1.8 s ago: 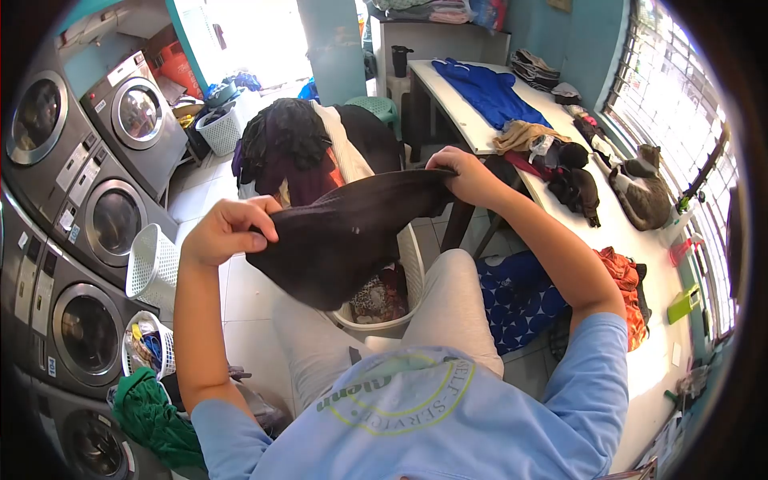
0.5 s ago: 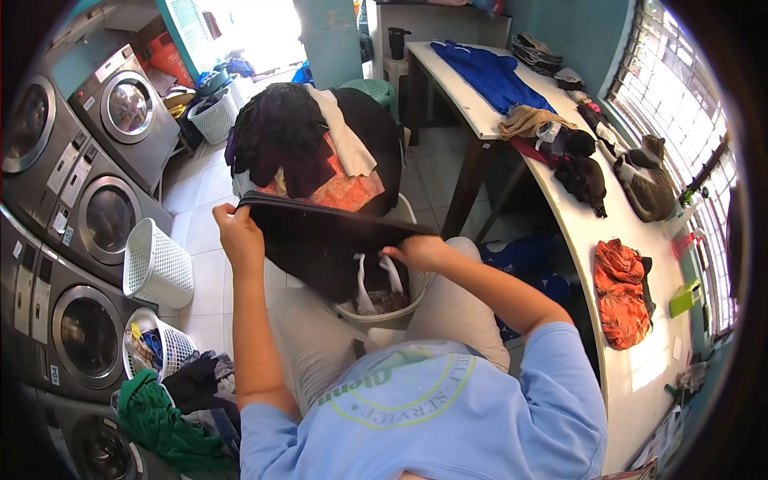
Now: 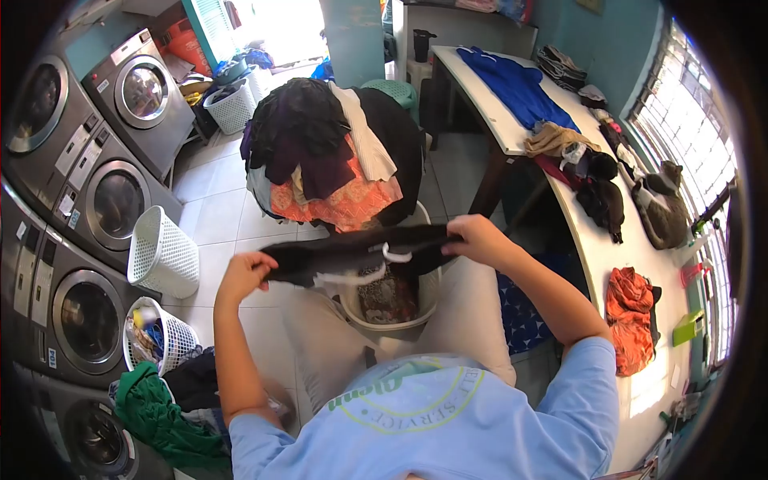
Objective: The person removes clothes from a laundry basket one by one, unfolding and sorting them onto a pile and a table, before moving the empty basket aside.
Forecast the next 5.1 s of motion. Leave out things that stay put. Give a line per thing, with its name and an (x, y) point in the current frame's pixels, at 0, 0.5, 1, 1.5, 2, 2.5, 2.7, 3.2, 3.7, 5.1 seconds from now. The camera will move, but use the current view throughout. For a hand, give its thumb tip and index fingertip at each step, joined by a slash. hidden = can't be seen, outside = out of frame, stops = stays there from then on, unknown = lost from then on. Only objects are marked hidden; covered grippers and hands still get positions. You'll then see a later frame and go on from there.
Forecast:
black shorts with white drawstring: (358, 254) (352, 221) (327, 120) (327, 120) (327, 120) (327, 120) (327, 120) (327, 120) (327, 120) hidden
cream and black leopard-print garment: hidden hidden (380, 277) (380, 277) (402, 250) (429, 277) (430, 264) (430, 261) (426, 237) (319, 116)
multicolored patterned garment: (384, 302) (384, 302) (384, 302) (384, 302) (384, 302) (391, 290) (392, 301) (387, 237) (349, 275) (352, 296)
left hand: (265, 267)/(272, 266) (235, 166)/(241, 162) (359, 226)/(360, 224) (376, 285)/(372, 282) (399, 241)/(400, 248) (385, 261)/(381, 263) (386, 292)/(381, 289) (379, 229)/(390, 233) (323, 264)/(334, 253) (339, 286)/(352, 279)
right hand: (451, 247)/(453, 235) (424, 134)/(417, 125) (396, 201)/(394, 201) (424, 206)/(425, 205) (415, 227)/(413, 213) (421, 249)/(428, 247) (430, 239)/(432, 236) (426, 216)/(434, 220) (436, 201)/(428, 199) (391, 307)/(377, 269)

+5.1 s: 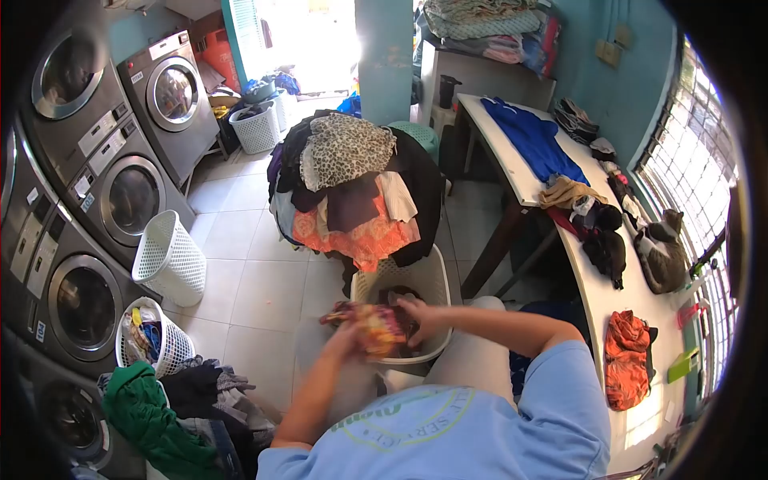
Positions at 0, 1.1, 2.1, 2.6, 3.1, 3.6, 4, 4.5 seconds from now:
multicolored patterned garment: (370, 326) (348, 280) (257, 339) (232, 315) (331, 170) (329, 192) stops
white floral garment: hidden hidden hidden (388, 343) (388, 343) (389, 340) (386, 356) (416, 290)
left hand: (359, 316)/(371, 310) (235, 235)/(264, 217) (361, 275)/(324, 246) (296, 146)/(276, 126) (353, 194)/(347, 166) (397, 327)/(399, 322) (392, 332)/(391, 331) (411, 260)/(416, 262)
right hand: (404, 340)/(393, 304) (444, 198)/(415, 228) outside (488, 267)/(479, 264) (461, 254)/(459, 254) (452, 241)/(448, 241) (446, 242)/(443, 245) (429, 266)/(427, 261)

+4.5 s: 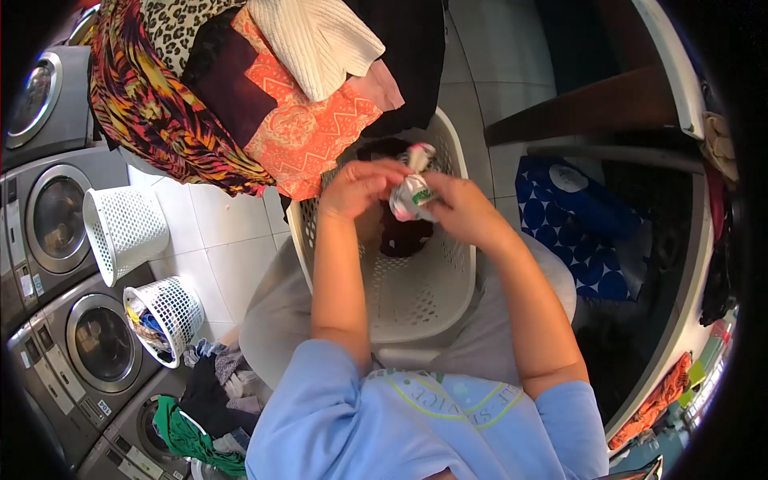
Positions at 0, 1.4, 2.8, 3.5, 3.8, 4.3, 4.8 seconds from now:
white floral garment: (412, 188) (471, 142) (461, 171) (480, 176) (460, 178) hidden hidden
beige garment: hidden (371, 197) (459, 135) (489, 145) (468, 211) hidden hidden
small black sock: hidden hidden (400, 206) (419, 252) (421, 313) (373, 315) (367, 306)
left hand: (387, 180)/(402, 177) (384, 207)/(374, 204) (401, 192)/(405, 187) (413, 245)/(405, 243) (399, 320)/(401, 304) (360, 323)/(358, 307) (358, 313)/(354, 298)
right hand: (432, 200)/(425, 183) (524, 126)/(523, 110) (510, 130)/(508, 122) (535, 138)/(535, 129) (481, 182)/(477, 184) unknown

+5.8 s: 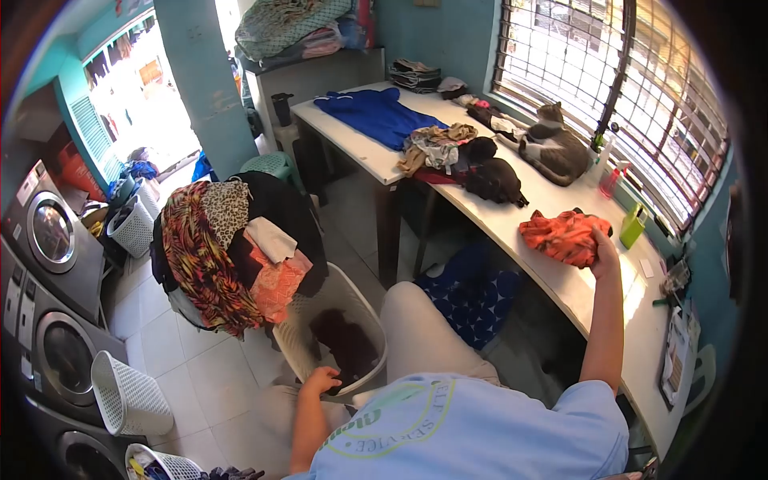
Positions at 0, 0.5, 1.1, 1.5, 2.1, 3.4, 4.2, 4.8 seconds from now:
small black sock: (340, 382) (338, 381) (345, 363) (373, 298) (399, 130) hidden hidden hidden
orange garment with black part: (564, 236) (446, 209) (375, 154) stops
maroon garment: (344, 342) (344, 342) (344, 342) (344, 342) (344, 342) (344, 342) (351, 348) (328, 300)
left hand: (340, 385)/(337, 375) (338, 381)/(336, 373) (346, 360)/(345, 352) (359, 320)/(350, 307) (335, 363)/(334, 354) (282, 314)/(275, 307) (336, 332)/(316, 324) (319, 295)/(319, 294)
right hand: (593, 226)/(586, 225) (469, 151)/(459, 161) (379, 233)/(374, 228) (390, 303)/(378, 292) (421, 127)/(422, 124) (351, 241)/(349, 229) (330, 266)/(328, 259) (333, 293)/(322, 273)

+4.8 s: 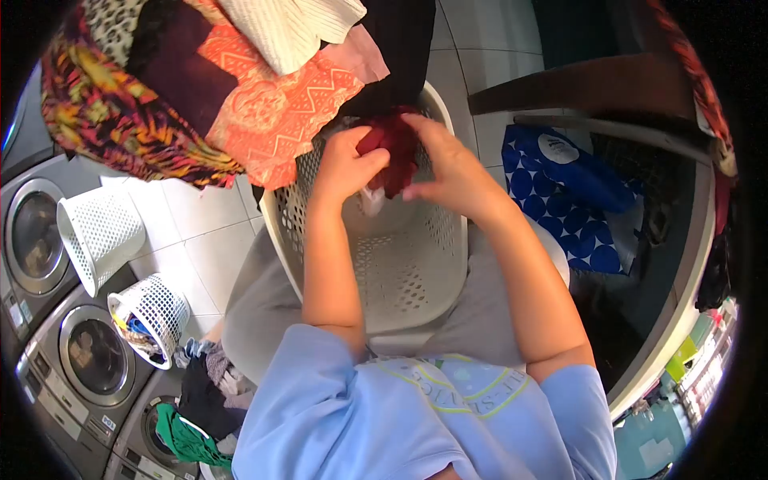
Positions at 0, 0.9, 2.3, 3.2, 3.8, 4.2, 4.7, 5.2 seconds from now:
maroon garment: (391, 150) (565, 100) (554, 285) (547, 294) (546, 319) (552, 300) (478, 439) outside
grey leopard-print shorts with pale inside: (370, 196) (506, 118) (494, 288) (491, 296) (490, 315) (496, 295) (428, 418) outside
cream plastic laundry basket: (370, 222) (370, 222) (370, 222) (281, 272) (224, 340) (210, 350) (160, 381) (160, 381)
left hand: (380, 155)/(381, 147) (390, 174)/(390, 166) (302, 293)/(261, 277) (369, 294)/(347, 278) (308, 342)/(283, 312) (312, 303)/(292, 279) (347, 407)/(315, 356) outside
right hand: (416, 181)/(411, 121) (559, 131)/(566, 106) (574, 299)/(561, 264) (571, 313)/(548, 265) (568, 330)/(544, 281) (571, 308)/(550, 264) (507, 434)/(478, 402) outside

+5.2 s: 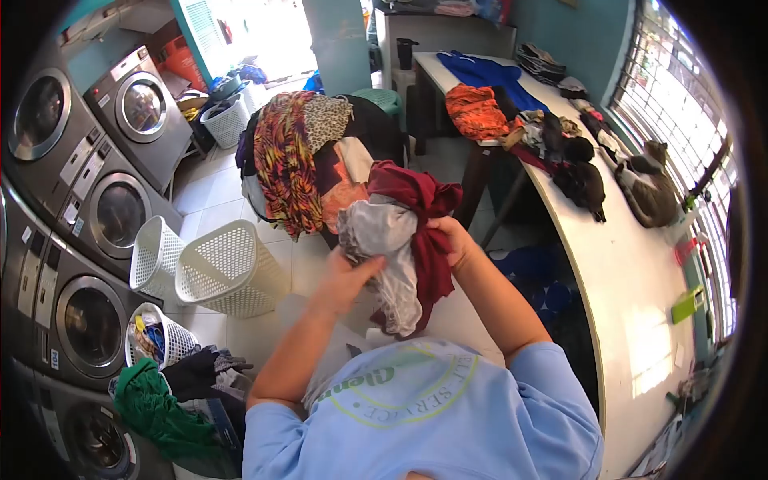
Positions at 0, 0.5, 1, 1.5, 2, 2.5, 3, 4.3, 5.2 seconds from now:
maroon garment: (422, 228) (449, 218) (460, 303) (455, 284) stops
grey leopard-print shorts with pale inside: (384, 252) (293, 230) (342, 242) (401, 259) (396, 275) (376, 269) (372, 254) (369, 289) (348, 239)
left hand: (368, 255)/(370, 237) (272, 208)/(272, 194) (324, 225)/(325, 205) (398, 247)/(391, 225) (395, 257)/(388, 243) (365, 243)/(357, 231) (336, 226)/(346, 227) (358, 284)/(375, 284) (302, 228)/(303, 222)
right hand: (428, 218)/(409, 210) (481, 167)/(438, 171) (465, 292)/(469, 278) (388, 257)/(394, 244) (406, 221)/(405, 225) (407, 232)/(401, 217) (416, 241)/(402, 248) (395, 241)/(378, 250) (407, 200)/(396, 200)

